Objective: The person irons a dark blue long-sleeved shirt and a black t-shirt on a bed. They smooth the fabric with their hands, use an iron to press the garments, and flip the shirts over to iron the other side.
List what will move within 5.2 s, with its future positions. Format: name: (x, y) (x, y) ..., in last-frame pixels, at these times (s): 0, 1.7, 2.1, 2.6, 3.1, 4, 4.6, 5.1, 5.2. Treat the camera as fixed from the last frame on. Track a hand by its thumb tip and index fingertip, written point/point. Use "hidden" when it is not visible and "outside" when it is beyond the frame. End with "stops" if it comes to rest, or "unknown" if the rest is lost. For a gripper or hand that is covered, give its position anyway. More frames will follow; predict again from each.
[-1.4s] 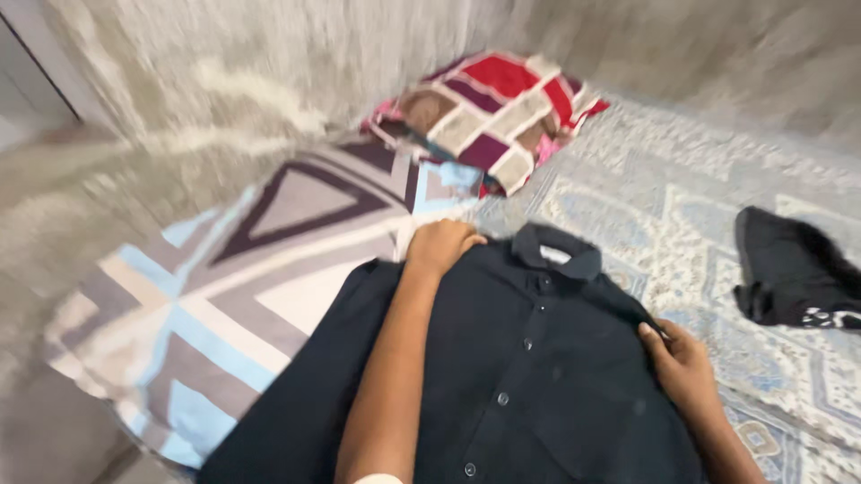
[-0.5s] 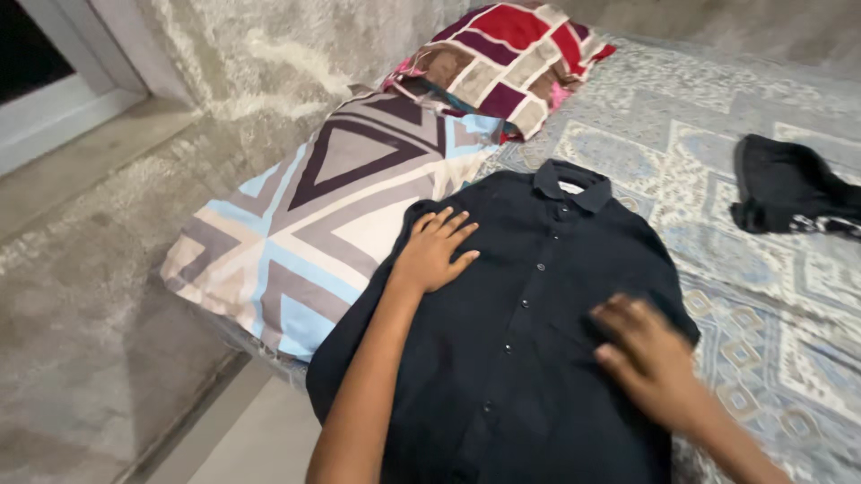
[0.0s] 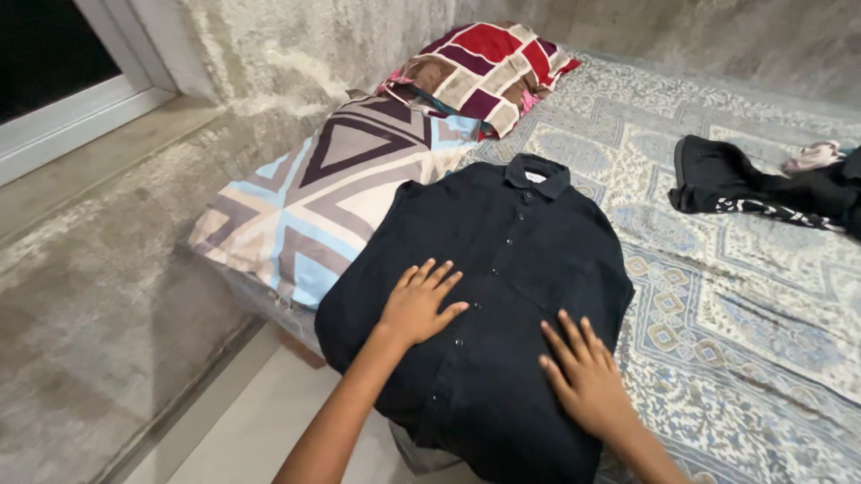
white electric iron: hidden outside (586, 404) (586, 306) (620, 345) (467, 375) outside outside outside
left hand: (467, 306)/(459, 270) (583, 470)/(549, 384) (564, 462)/(491, 362) (562, 457)/(492, 361) (560, 464)/(494, 364) (384, 324)/(377, 294) (641, 438)/(628, 369) (831, 428)/(810, 375) (831, 435)/(813, 381)
right hand: (544, 365)/(548, 324) outside (572, 353)/(575, 315) (581, 259)/(592, 241) (607, 317)/(604, 281) (455, 335)/(462, 304) outside outside outside

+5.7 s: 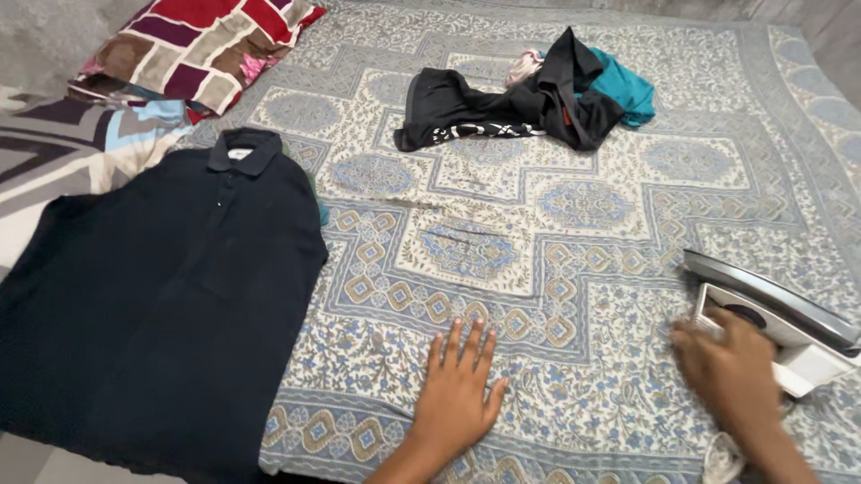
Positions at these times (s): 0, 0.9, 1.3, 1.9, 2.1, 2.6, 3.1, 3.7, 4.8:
black t-shirt with white print: (511, 108) (511, 108) (511, 108) (512, 85) (529, 82) (539, 210) (532, 192) (424, 252) (449, 251)
white electric iron: (770, 327) (759, 293) stops
left hand: (501, 380)/(488, 332) (441, 255)/(430, 252) (421, 176)/(412, 159) (371, 143)/(375, 136) (376, 140)/(382, 134) (447, 191)/(442, 182) (455, 197)/(450, 182) (301, 234)/(311, 235) (350, 296)/(343, 287)
right hand: (668, 344)/(672, 317) (518, 339)/(525, 300) (529, 327)/(537, 295) (417, 111)/(425, 100) (483, 89)/(482, 88) (593, 241)/(578, 248) (602, 228)/(587, 209) (579, 311)/(564, 327) (528, 351)/(540, 341)

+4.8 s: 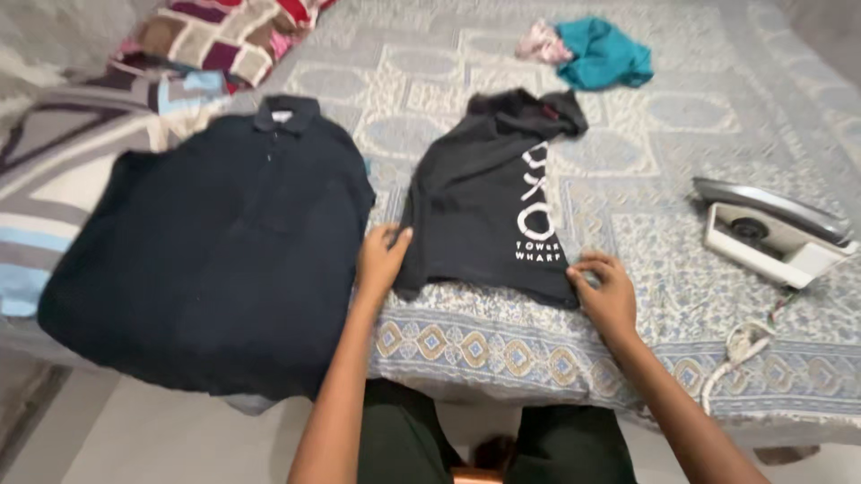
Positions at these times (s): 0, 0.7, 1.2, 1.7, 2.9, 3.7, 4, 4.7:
black t-shirt with white print: (487, 202) (546, 281) (549, 262) (546, 238) (530, 212) (539, 195) (534, 206) (537, 212)
left hand: (409, 233)/(399, 229) (425, 328)/(411, 321) (502, 228)/(493, 191) unknown
right hand: (571, 271)/(579, 264) (699, 356)/(691, 358) (610, 229)/(614, 235) (563, 198)/(568, 193) (565, 125)/(572, 117) (683, 116)/(679, 113) (609, 123)/(605, 111) (608, 125)/(619, 120)

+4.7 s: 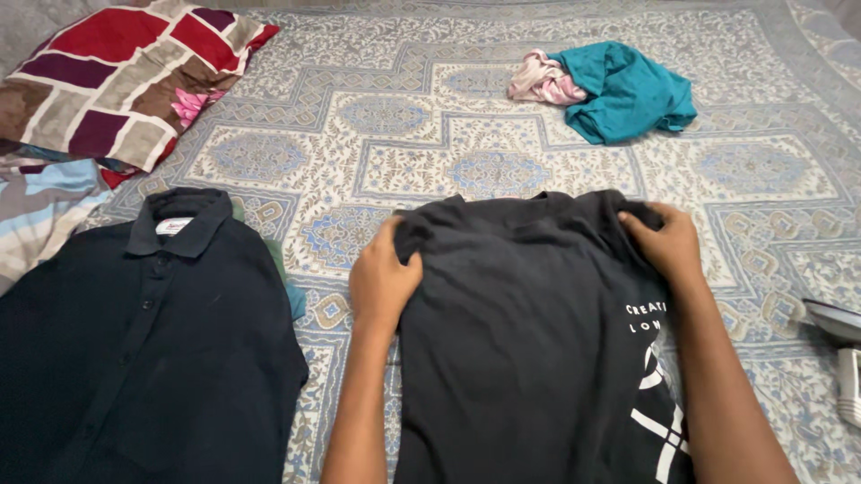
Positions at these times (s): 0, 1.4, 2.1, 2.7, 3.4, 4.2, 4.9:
black t-shirt with white print: (535, 356) (510, 304) (471, 359) (492, 434) (489, 476) (481, 449) (481, 449)
white electric iron: (841, 356) (841, 356) (841, 356) (841, 356) (841, 356) (841, 356) (843, 397)
left hand: (416, 246)/(388, 216) (366, 187)/(341, 173) (342, 362)/(307, 318) outside outside outside outside
right hand: (628, 211)/(642, 201) (658, 189)/(678, 194) (667, 466)/(652, 424) outside outside outside/(834, 454) outside

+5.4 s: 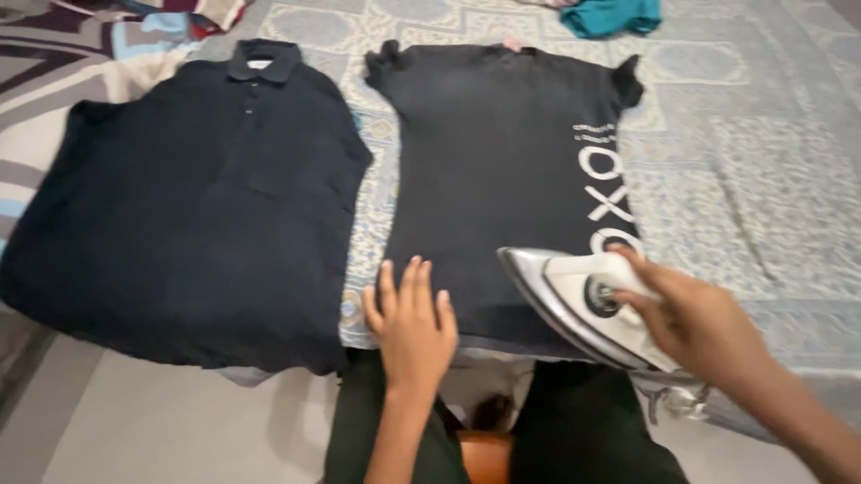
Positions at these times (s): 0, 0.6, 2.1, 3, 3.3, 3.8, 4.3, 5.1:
white electric iron: (592, 302) (430, 253) (575, 216) (605, 232) (581, 196) (571, 165) (646, 265) (628, 217)
left hand: (443, 296)/(432, 267) (400, 302)/(394, 270) (515, 314)/(501, 267) (523, 249)/(510, 218) (530, 231)/(509, 193) (522, 233)/(506, 200) (512, 244)/(500, 208) (512, 238)/(501, 208)
right hand: (628, 298)/(626, 241) (439, 236)/(447, 201) (579, 182)/(596, 158) (625, 222)/(624, 182) (584, 165)/(590, 138) (579, 135)/(590, 107) (660, 238)/(668, 198) (644, 191)/(657, 158)

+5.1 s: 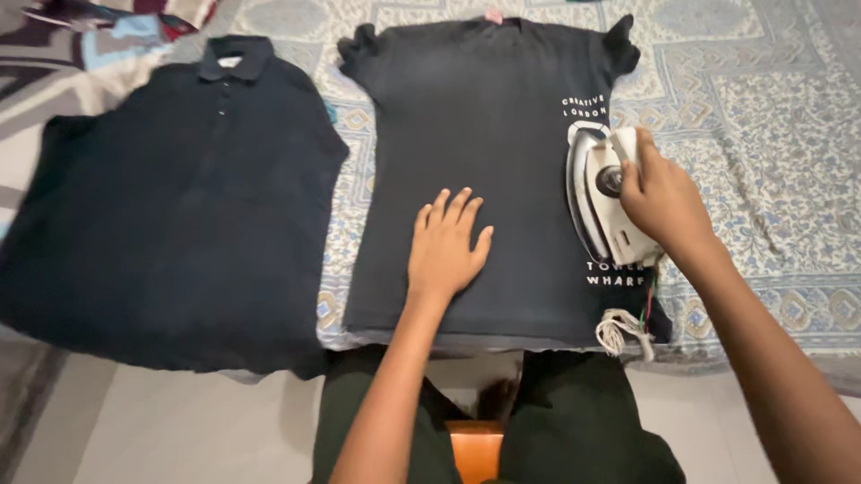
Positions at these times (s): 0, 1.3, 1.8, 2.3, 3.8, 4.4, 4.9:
white electric iron: (612, 195) (435, 174) (457, 260) (423, 158) (502, 188) (470, 306) (432, 258)
left hand: (487, 229)/(474, 197) (392, 222)/(377, 194) (394, 223)/(380, 197) (384, 216)/(376, 189) (451, 238)/(442, 202) (399, 286)/(391, 242) (391, 273)/(374, 232)
right hand: (626, 166)/(640, 129) (427, 146)/(438, 110) (450, 229)/(453, 183) (417, 124)/(428, 93) (507, 159)/(515, 121) (465, 284)/(466, 235) (431, 228)/(438, 186)

